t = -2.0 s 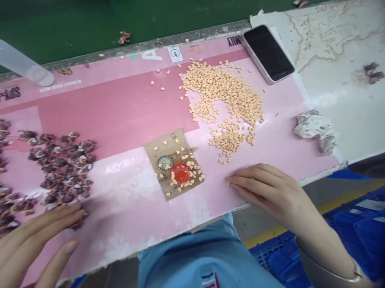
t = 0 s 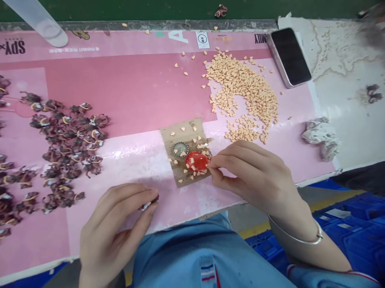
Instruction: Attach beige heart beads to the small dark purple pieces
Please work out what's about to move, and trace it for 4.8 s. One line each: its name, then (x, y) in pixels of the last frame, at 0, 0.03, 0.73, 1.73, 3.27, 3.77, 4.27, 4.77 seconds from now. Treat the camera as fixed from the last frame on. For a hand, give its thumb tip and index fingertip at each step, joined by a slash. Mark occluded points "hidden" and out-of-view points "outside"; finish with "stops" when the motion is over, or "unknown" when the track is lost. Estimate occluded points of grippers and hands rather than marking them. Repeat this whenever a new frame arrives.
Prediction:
small dark purple piece: hidden hidden (177, 216) (103, 7) outside stops
small dark purple piece: hidden hidden hidden hidden (107, 179) (117, 205) (135, 199) (194, 210)
beige heart bead: (208, 166) (207, 166) (189, 218) hidden hidden hidden hidden hidden
beige heart bead: hidden hidden hidden hidden hidden hidden (235, 155) (207, 210)
right hand: (214, 160)/(211, 173) (214, 160)/(211, 173) (192, 200)/(190, 220) (272, 171)/(271, 167) (246, 156)/(242, 157) (251, 158)/(253, 161) (239, 156)/(237, 160) (217, 196)/(236, 227)

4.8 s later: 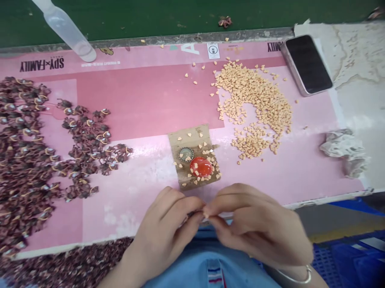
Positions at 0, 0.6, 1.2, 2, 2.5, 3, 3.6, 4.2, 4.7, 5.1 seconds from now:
small dark purple piece: (194, 214) hidden hidden (157, 200) (151, 190) (166, 212) (178, 185) outside stops
beige heart bead: (206, 215) (190, 202) (181, 202) (208, 172) (209, 171) (181, 214) (183, 185) hidden hidden hidden
left hand: (191, 207)/(201, 212) (178, 199)/(191, 208) (174, 200)/(181, 211) (168, 197)/(167, 193) (151, 195)/(159, 177) (159, 209)/(168, 196) (164, 185)/(171, 177) (128, 10)/(123, 23) (105, 112)/(104, 123) unknown
right hand: (216, 203)/(233, 235) (199, 208)/(195, 222) (187, 204)/(189, 220) (215, 168)/(209, 178) (215, 168)/(212, 179) (185, 201)/(182, 217) (208, 198)/(193, 184) (295, 181)/(296, 175) (276, 164)/(284, 155) (267, 164)/(266, 164)

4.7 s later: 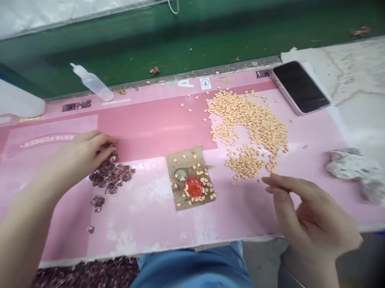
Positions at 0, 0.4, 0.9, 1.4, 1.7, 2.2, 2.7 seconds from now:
small dark purple piece: hidden hidden (155, 211) (159, 213) (161, 212) (166, 212) (179, 235)
beige heart bead: hidden hidden (259, 181) (256, 187) (207, 195) (200, 193) (173, 233)
right hand: (269, 188)/(267, 181) (264, 185)/(264, 185) (262, 184)/(260, 184) (260, 187)/(261, 194) (216, 192)/(211, 202) (208, 189)/(199, 200) (181, 219)/(172, 236)

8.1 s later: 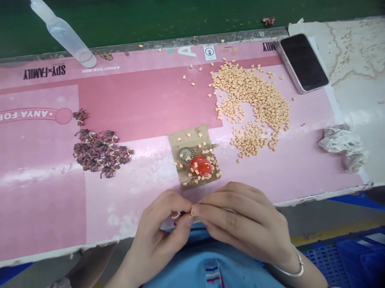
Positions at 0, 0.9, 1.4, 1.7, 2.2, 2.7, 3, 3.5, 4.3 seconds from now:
small dark purple piece: (179, 215) hidden hidden (170, 195) (182, 212) (182, 207) (173, 162) (124, 17) (221, 5)
beige heart bead: (193, 213) (191, 203) (212, 168) (211, 167) (191, 212) (186, 201) (178, 160) hidden hidden
left hand: (193, 209)/(196, 217) (181, 205)/(189, 203) (168, 197)/(175, 195) (156, 199)/(171, 186) (168, 202)/(172, 192) (176, 197)/(175, 197) (165, 155)/(171, 153) (120, 32)/(124, 35) (113, 157)/(114, 151)
right hand: (204, 215)/(191, 211) (199, 195)/(194, 208) (219, 165)/(215, 173) (218, 165)/(213, 172) (195, 197)/(189, 215) (195, 210)/(182, 206) (248, 178)/(228, 161) (300, 184)/(289, 182) (271, 157)/(264, 156)

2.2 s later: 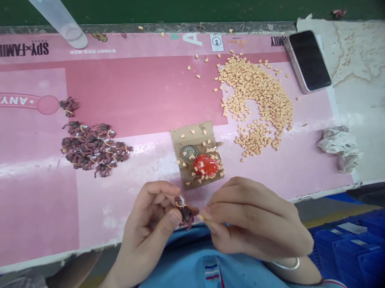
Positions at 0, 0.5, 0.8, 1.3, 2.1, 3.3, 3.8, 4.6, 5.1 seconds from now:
small dark purple piece: (185, 213) (184, 208) (172, 165) outside outside stops
small dark purple piece: hidden hidden hidden hidden hidden hidden hidden (171, 203) (194, 216)
beige heart bead: (201, 217) (193, 203) (187, 159) hidden hidden hidden hidden hidden hidden
beige heart bead: hidden hidden hidden hidden hidden hidden (246, 166) (214, 167) (201, 214)
left hand: (175, 206)/(178, 194) (184, 200)/(182, 200) (173, 154)/(179, 152) (115, 8)/(120, 13) (108, 154)/(109, 147) unknown
right hand: (204, 200)/(200, 220) (202, 213)/(189, 209) (262, 179)/(241, 162) (304, 184)/(295, 182) (274, 156)/(267, 155) (266, 156)/(257, 163) (260, 163)/(254, 169) (228, 163)/(219, 174) (208, 200)/(209, 216)

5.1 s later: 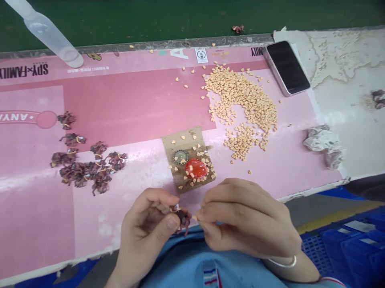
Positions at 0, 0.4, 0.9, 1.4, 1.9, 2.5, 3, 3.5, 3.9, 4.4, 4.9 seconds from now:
small dark purple piece: (182, 218) (186, 206) (133, 44) (115, 109) (71, 140) (52, 138) (79, 147) (121, 201) (125, 197) (130, 188) (133, 184)
beige heart bead: (194, 218) (187, 204) (153, 116) (153, 116) (151, 117) (151, 127) (152, 145) (109, 201) (114, 195) (126, 187) (131, 180)
left hand: (178, 212)/(175, 205) (185, 205)/(175, 204) (122, 26)/(127, 36) (114, 105)/(111, 103) (69, 138)/(77, 137) (47, 140)/(54, 136) (81, 147)/(91, 146) (129, 189)/(132, 196) (130, 191)/(131, 191) (137, 188)/(139, 187) (142, 183)/(141, 179)
right hand: (196, 202)/(194, 217) (199, 207)/(185, 210) (273, 185)/(279, 177) (261, 169)/(251, 163) (157, 116)/(158, 117) (164, 111)/(155, 118) (157, 150)/(173, 129) (131, 188)/(130, 214) (133, 196)/(122, 210) (141, 181)/(139, 196) (148, 173)/(139, 185)

